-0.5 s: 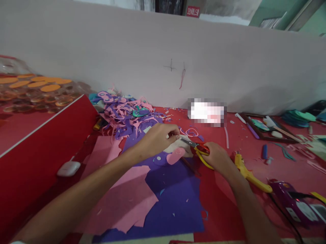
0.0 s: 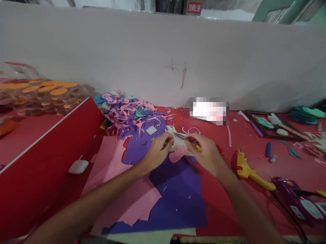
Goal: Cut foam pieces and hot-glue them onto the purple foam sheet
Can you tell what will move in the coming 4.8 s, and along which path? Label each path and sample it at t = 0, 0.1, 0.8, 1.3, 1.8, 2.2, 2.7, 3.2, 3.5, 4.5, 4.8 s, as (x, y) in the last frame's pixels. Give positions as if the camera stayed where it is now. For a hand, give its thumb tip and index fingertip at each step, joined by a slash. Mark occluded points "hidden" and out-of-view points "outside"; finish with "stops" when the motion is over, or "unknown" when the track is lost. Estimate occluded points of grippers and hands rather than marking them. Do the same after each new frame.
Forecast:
small white foam circle: (173, 140) (173, 139) (181, 141) (174, 147) stops
left hand: (172, 141)/(173, 144) (169, 142)/(171, 144) (163, 154)/(164, 154) (169, 149)/(169, 150) (173, 150)/(172, 150) (172, 149)/(170, 151) (173, 149)/(173, 144) (172, 148)/(173, 146) stops
right hand: (186, 141)/(185, 140) (175, 143)/(174, 142) (181, 143)/(181, 144) (175, 147)/(175, 149) (172, 148)/(172, 151) (173, 148)/(173, 150) (174, 147)/(174, 149) (173, 149)/(173, 150) (173, 149)/(172, 150) (175, 149)/(173, 152) (175, 147)/(174, 152)

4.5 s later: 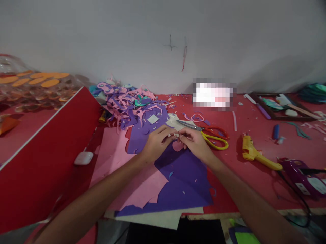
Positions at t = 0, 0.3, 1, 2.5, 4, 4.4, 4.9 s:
pink oval foam piece: (178, 144) (178, 144) (178, 144) (179, 140) (171, 135) (165, 136) (173, 132)
small white foam circle: (176, 134) (176, 135) (177, 134) (167, 128) hidden hidden hidden
left hand: (175, 135)/(177, 135) (174, 136)/(177, 135) (174, 135)/(175, 138) (168, 127)/(166, 131) (168, 131)/(165, 134) (159, 131)/(158, 133) (144, 132)/(144, 134)
right hand: (178, 136)/(177, 139) (178, 133)/(177, 139) (178, 133)/(178, 137) (185, 132)/(184, 131) (194, 122)/(192, 121) (176, 134)/(174, 132) (183, 130)/(182, 128)

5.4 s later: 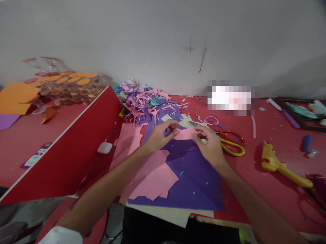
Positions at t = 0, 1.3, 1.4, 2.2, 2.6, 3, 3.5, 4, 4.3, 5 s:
pink oval foam piece: (185, 134) (186, 145) (186, 144) (156, 124) (158, 124) (159, 124) (158, 125) (159, 125) (158, 124) (154, 126)
left hand: (178, 130)/(178, 126) (183, 142)/(180, 142) (181, 140)/(180, 139) (152, 119)/(155, 114) (152, 122)/(155, 124) (156, 121)/(160, 122) (160, 124)/(162, 125) (159, 122)/(162, 121) (158, 120)/(161, 119) (186, 149)/(189, 145)
right hand: (193, 133)/(192, 131) (204, 134)/(201, 123) (203, 134)/(201, 124) (201, 133)/(200, 127) (201, 134)/(199, 129) (202, 132)/(200, 127) (201, 135)/(193, 130) (205, 136)/(199, 140) (210, 126)/(207, 123) (221, 124)/(223, 118)

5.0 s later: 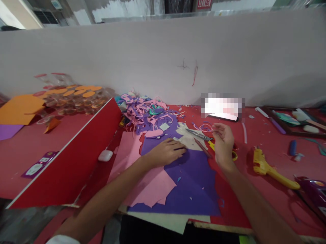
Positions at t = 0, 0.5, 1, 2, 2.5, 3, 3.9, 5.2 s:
scissors with red and yellow handles: (210, 141) (210, 141) (210, 141) (210, 141) (210, 141) (210, 141) (209, 141) (218, 137)
small purple foam scrap: hidden hidden hidden hidden (195, 132) (195, 131) (188, 120) (181, 126)
left hand: (183, 155)/(186, 152) (171, 140)/(176, 139) (145, 125)/(144, 127) (158, 106)/(159, 108) (190, 128)/(191, 130) (190, 131)/(193, 129) (185, 124)/(185, 124) (180, 121)/(182, 125)
right hand: (214, 131)/(215, 126) (214, 133)/(215, 127) (213, 133)/(212, 127) (209, 131)/(207, 129) (196, 133)/(195, 131) (197, 133)/(196, 136) (219, 146)/(220, 144) (221, 142)/(222, 138)

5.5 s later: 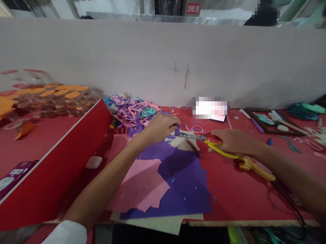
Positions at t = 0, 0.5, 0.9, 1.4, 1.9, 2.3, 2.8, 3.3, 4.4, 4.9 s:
scissors with red and yellow handles: (206, 140) (204, 140) (205, 140) (205, 140) (196, 138) (183, 134) (183, 139) stops
small purple foam scrap: (177, 131) (178, 133) (178, 132) (177, 129) (173, 119) (172, 113) (174, 108) stops
left hand: (175, 126)/(178, 129) (175, 128)/(178, 131) (175, 127)/(178, 130) (173, 125)/(176, 128) (171, 116)/(172, 117) (170, 112)/(171, 114) (173, 114)/(170, 118) (174, 114)/(170, 120) stops

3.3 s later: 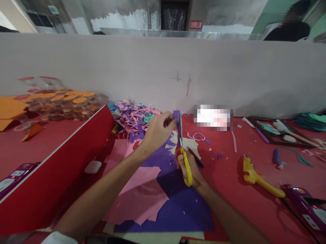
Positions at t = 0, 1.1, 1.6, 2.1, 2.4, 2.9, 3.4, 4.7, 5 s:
left hand: (175, 121)/(171, 127) (175, 122)/(172, 129) (174, 121)/(171, 128) (173, 123)/(170, 125) (173, 121)/(174, 114) (173, 119)/(171, 123) (173, 120)/(171, 123) (177, 123)/(175, 126) (177, 123)/(175, 126)

